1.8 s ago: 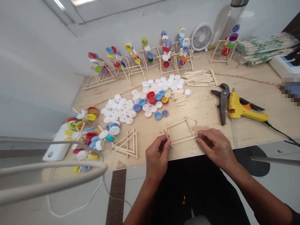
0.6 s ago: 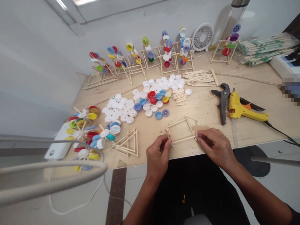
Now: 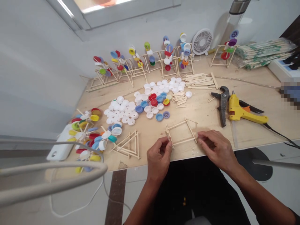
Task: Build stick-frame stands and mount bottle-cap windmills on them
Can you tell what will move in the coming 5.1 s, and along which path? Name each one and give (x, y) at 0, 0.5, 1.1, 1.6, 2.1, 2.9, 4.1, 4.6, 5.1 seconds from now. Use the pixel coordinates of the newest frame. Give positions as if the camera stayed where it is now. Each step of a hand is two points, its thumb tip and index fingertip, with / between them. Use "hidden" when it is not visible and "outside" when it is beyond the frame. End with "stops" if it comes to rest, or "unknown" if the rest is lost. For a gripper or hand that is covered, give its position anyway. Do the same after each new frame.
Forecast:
yellow hot glue gun: (240, 111) (240, 111) (240, 111) (240, 111) (240, 111) (240, 111) (240, 111) (238, 111) (251, 107)
left hand: (172, 143)/(172, 141) (171, 143)/(172, 143) (171, 144)/(172, 142) (169, 145)/(172, 141) (168, 145)/(169, 142) (168, 138)/(169, 138) stops
right hand: (200, 141)/(197, 136) (201, 141)/(198, 136) (192, 151)/(184, 145) (174, 151)/(166, 143) (173, 151)/(165, 144) (174, 150)/(165, 143) (233, 129)/(227, 121) (244, 117)/(240, 108) (242, 117)/(244, 109)

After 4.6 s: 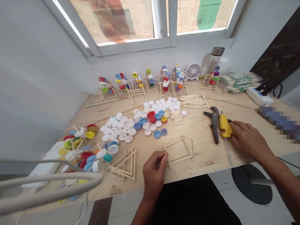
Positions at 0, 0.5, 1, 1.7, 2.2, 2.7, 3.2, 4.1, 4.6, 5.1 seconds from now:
yellow hot glue gun: (228, 128) (236, 126) (191, 162) (181, 156) (180, 154) (178, 153) (179, 154) (178, 154) (196, 154) (254, 130)
right hand: (233, 133)/(229, 125) (231, 134)/(232, 127) (189, 167)/(190, 169) (179, 161)/(179, 162) (178, 159)/(177, 161) (177, 158)/(176, 161) (177, 159)/(177, 161) (177, 159)/(177, 161) (187, 159)/(187, 161) (242, 134)/(238, 124)

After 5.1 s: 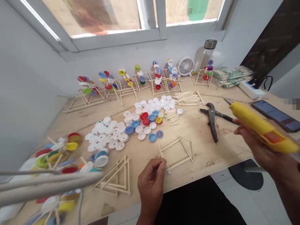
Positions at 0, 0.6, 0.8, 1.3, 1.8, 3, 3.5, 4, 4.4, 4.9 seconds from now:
yellow hot glue gun: (260, 128) (222, 123) (219, 125) stops
left hand: (164, 164)/(167, 167) (164, 163)/(166, 166) (164, 164)/(166, 166) (164, 164)/(166, 166) (164, 164)/(166, 166) (164, 163)/(166, 166) (163, 163)/(166, 166) (165, 164)/(166, 165) (164, 163)/(162, 161) (168, 157)/(153, 144)
right hand: (246, 132)/(241, 122) (227, 126)/(219, 121) (226, 131)/(220, 121) (190, 134)/(186, 133) (171, 144)/(170, 146) (170, 143)/(169, 145) (170, 143)/(169, 145) (177, 125)/(177, 126) (193, 136)/(188, 126) (187, 142)/(187, 126)

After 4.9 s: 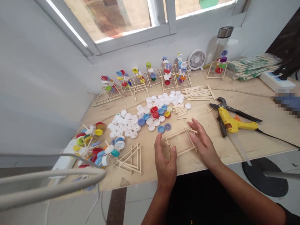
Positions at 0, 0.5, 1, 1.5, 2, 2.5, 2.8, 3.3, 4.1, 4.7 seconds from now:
left hand: (173, 147)/(160, 134) (172, 144)/(161, 132) (172, 144)/(162, 131) (174, 142)/(164, 127) (158, 145)/(156, 129) (160, 141)/(161, 128) (161, 141)/(163, 128) (162, 141)/(165, 128) (164, 140)/(165, 127) (165, 140)/(166, 127)
right hand: (191, 134)/(192, 119) (188, 143)/(190, 126) (185, 143)/(191, 123) (185, 141)/(191, 119) (200, 136)/(196, 118) (198, 132)/(192, 117) (196, 132)/(191, 118) (194, 132)/(190, 118) (192, 133)/(188, 118) (192, 133)/(188, 119)

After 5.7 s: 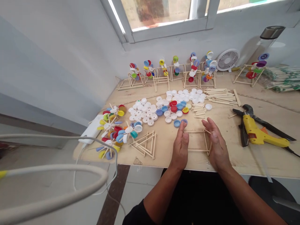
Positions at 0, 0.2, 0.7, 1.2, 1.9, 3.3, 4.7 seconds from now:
right hand: (211, 133)/(208, 119) (211, 133)/(208, 119) (211, 133)/(208, 119) (210, 133)/(208, 119) (217, 132)/(209, 119) (216, 132)/(208, 119) (211, 150)/(211, 148)

